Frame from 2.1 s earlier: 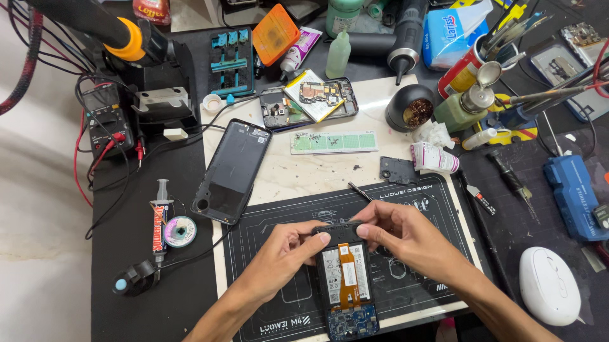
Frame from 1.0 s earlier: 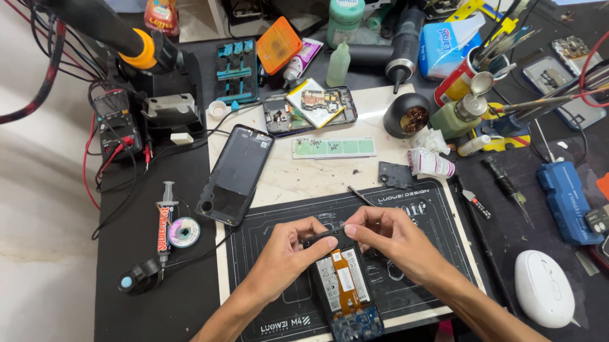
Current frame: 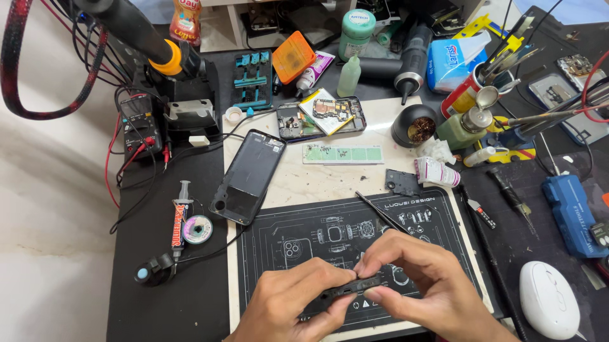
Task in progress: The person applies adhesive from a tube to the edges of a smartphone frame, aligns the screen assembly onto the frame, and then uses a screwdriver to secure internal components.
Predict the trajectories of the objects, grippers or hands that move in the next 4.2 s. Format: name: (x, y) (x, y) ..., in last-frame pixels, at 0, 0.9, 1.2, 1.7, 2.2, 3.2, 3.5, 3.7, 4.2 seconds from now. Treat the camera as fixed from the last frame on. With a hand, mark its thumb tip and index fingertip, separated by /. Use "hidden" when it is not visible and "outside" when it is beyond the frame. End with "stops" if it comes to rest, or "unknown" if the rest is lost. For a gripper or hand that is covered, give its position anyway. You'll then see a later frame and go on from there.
opened smartphone with white battery and orange flex cable: (344, 294) (341, 275) (347, 273) (352, 248) (348, 249) (351, 252) stops
left hand: (348, 298)/(347, 280) (344, 267)/(335, 260) (330, 252)/(323, 247) (318, 235)/(317, 216) (319, 233)/(313, 218) (378, 233)/(373, 229) (397, 233)/(396, 229) (408, 230)/(399, 213) (422, 209)/(410, 211)
right hand: (373, 298)/(368, 276) (373, 280)/(366, 228) (436, 206)/(429, 214) (383, 215)/(386, 197) (393, 214)/(398, 198) (455, 184)/(452, 181) (420, 216)/(419, 222) (433, 202)/(408, 204) (448, 190)/(416, 217)

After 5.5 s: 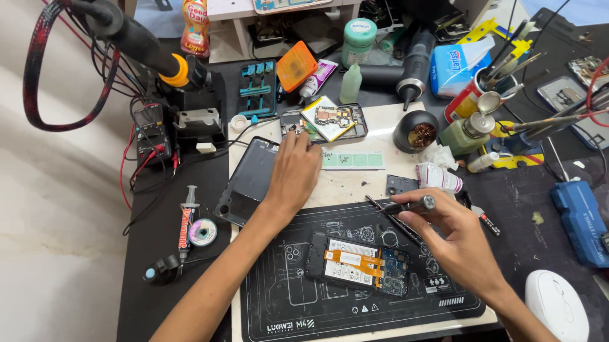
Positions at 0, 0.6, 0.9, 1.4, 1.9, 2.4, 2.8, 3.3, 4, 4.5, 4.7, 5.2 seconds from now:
black precision screwdriver with silver cap: (407, 206) (403, 209) (386, 220) (365, 227) (354, 236) (357, 238) (352, 243) (355, 241) (351, 222) (333, 233) stops
left hand: (317, 157)/(316, 154) (319, 161)/(313, 159) (309, 202)/(305, 215) (308, 223)/(312, 234) (306, 234)/(310, 240) (305, 243)/(309, 248) (311, 242)/(312, 249) (308, 244)/(310, 251) (319, 262)/(311, 209) (317, 281)/(317, 256) (315, 279)/(317, 255) (311, 277)/(317, 257)
right hand: (405, 218)/(395, 199) (400, 221)/(392, 203) (386, 232)/(378, 214) (361, 239)/(361, 216) (351, 249)/(351, 227) (355, 251)/(353, 229) (349, 254)/(350, 231) (351, 252)/(351, 231) (354, 241)/(364, 202) (338, 250)/(345, 227) (333, 252)/(345, 231) (334, 246)/(342, 230)

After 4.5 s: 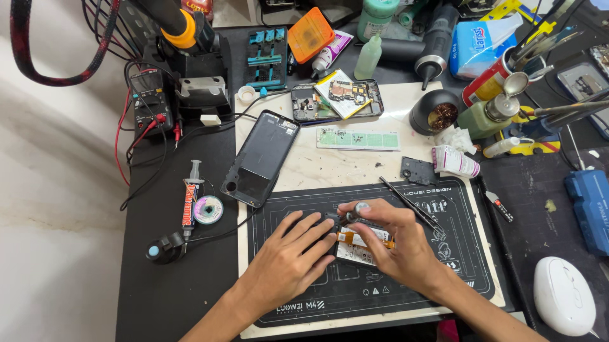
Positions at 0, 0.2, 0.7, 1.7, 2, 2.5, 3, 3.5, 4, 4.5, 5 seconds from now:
black precision screwdriver with silver cap: (353, 214) (351, 215) (350, 215) (356, 218) (350, 216) (348, 219) (346, 225) (430, 165) (425, 175) (421, 176) (403, 181)
left hand: (330, 262)/(331, 237) (328, 260)/(331, 236) (324, 258)/(331, 238) (322, 258)/(334, 237) (325, 259)/(335, 237) (324, 259)/(334, 238) (327, 253)/(331, 236) (331, 139)/(332, 132) (335, 132)/(339, 124) (338, 194)/(330, 191) (335, 216)/(337, 225)
right hand: (354, 232)/(366, 208) (348, 233)/(365, 212) (350, 227)/(362, 211) (342, 236)/(363, 204) (341, 237)/(361, 207) (338, 236)/(358, 207) (344, 236)/(358, 212) (426, 171)/(415, 160) (404, 192)/(420, 178) (401, 188)/(413, 176) (402, 201)/(397, 182)

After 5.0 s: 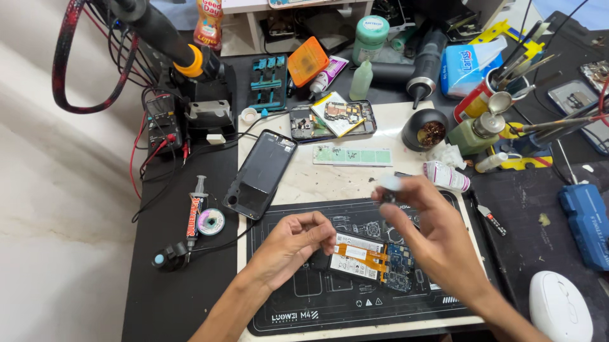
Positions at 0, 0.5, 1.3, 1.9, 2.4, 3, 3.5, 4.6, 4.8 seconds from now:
black precision screwdriver with silver cap: (387, 191) (380, 228) (380, 230) (366, 227) (329, 240) (333, 244) (335, 243) (320, 249) (324, 250)
left hand: (327, 226)/(330, 235) (324, 235)/(331, 244) (325, 237)/(328, 245) (316, 244)/(320, 229) (292, 278)/(315, 260) (292, 278)/(317, 260) (288, 279)/(314, 261) stops
right hand: (387, 210)/(382, 192) (376, 242)/(376, 219) (374, 244)/(378, 220) (360, 243)/(364, 220) (329, 257)/(335, 234) (320, 258)/(330, 240) (325, 251)/(332, 237) (324, 258)/(323, 246) (323, 256)/(325, 244)

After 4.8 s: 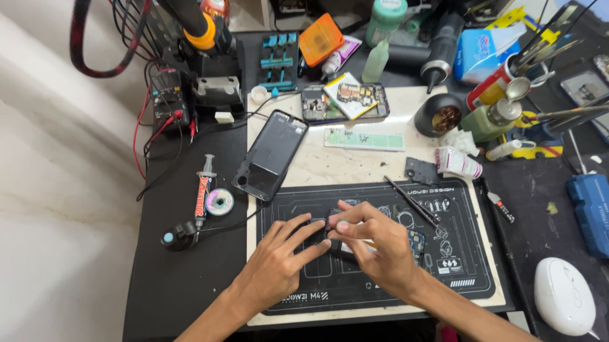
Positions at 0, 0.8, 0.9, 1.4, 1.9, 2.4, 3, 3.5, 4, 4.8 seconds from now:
opened smartphone with white battery and orange flex cable: (366, 245) (373, 241) (373, 241) (381, 234) (386, 243) (369, 226) (338, 230) (345, 235) (347, 239) (362, 261)
black precision screwdriver with silver cap: (337, 228) (372, 182) (365, 192) stops
small black plastic motherboard cover: (422, 171) (422, 171) (422, 170) (425, 162) (427, 155) (424, 146) (359, 191) (349, 200) (354, 205) (366, 225)
left hand: (294, 258)/(325, 243) (297, 167)/(285, 140) (306, 170)/(296, 144) (374, 262)/(386, 219) (384, 258)/(384, 230) (374, 221)/(378, 187) (345, 224)/(338, 182) (351, 227)/(347, 194) (335, 209)/(336, 199) (348, 223)/(350, 234)
right hand: (335, 234)/(339, 221) (374, 188)/(376, 176) (389, 175)/(388, 170) (427, 177)/(430, 148) (434, 157)/(438, 152) (438, 162)/(435, 143) (381, 194)/(379, 180) (371, 204)/(370, 194) (376, 208)/(384, 190) (375, 216)/(374, 225)

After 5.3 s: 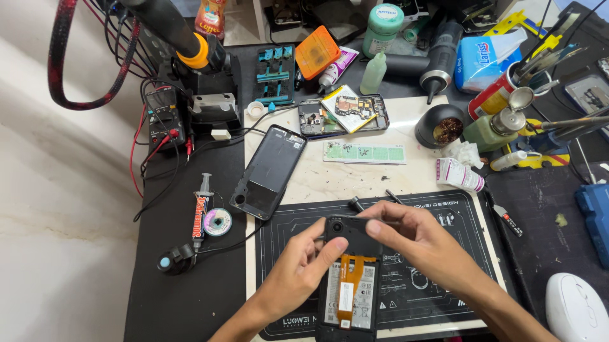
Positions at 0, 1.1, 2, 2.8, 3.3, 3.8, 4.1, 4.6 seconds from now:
opened smartphone with white battery and orange flex cable: (349, 279) (343, 271) (339, 257) (355, 250) stops
black precision screwdriver with silver cap: (358, 205) (358, 205) (365, 208) (399, 164) (400, 165) (409, 161) (413, 161) (394, 204)
small black plastic motherboard cover: (352, 236) (343, 225) (326, 213) (324, 221) (324, 229) stops
left hand: (344, 244)/(357, 230) (332, 231)/(343, 223) (322, 215)/(332, 214) (331, 234)/(309, 215) (332, 165)/(337, 161) (340, 147)/(349, 140) (363, 146)/(356, 143) (317, 212)/(322, 218)
right hand: (369, 229)/(358, 232) (368, 232)/(362, 226) (373, 220)/(375, 195) (402, 174)/(402, 155) (401, 175)/(398, 157) (413, 170)/(411, 149) (418, 170)/(419, 148) (383, 220)/(385, 197)

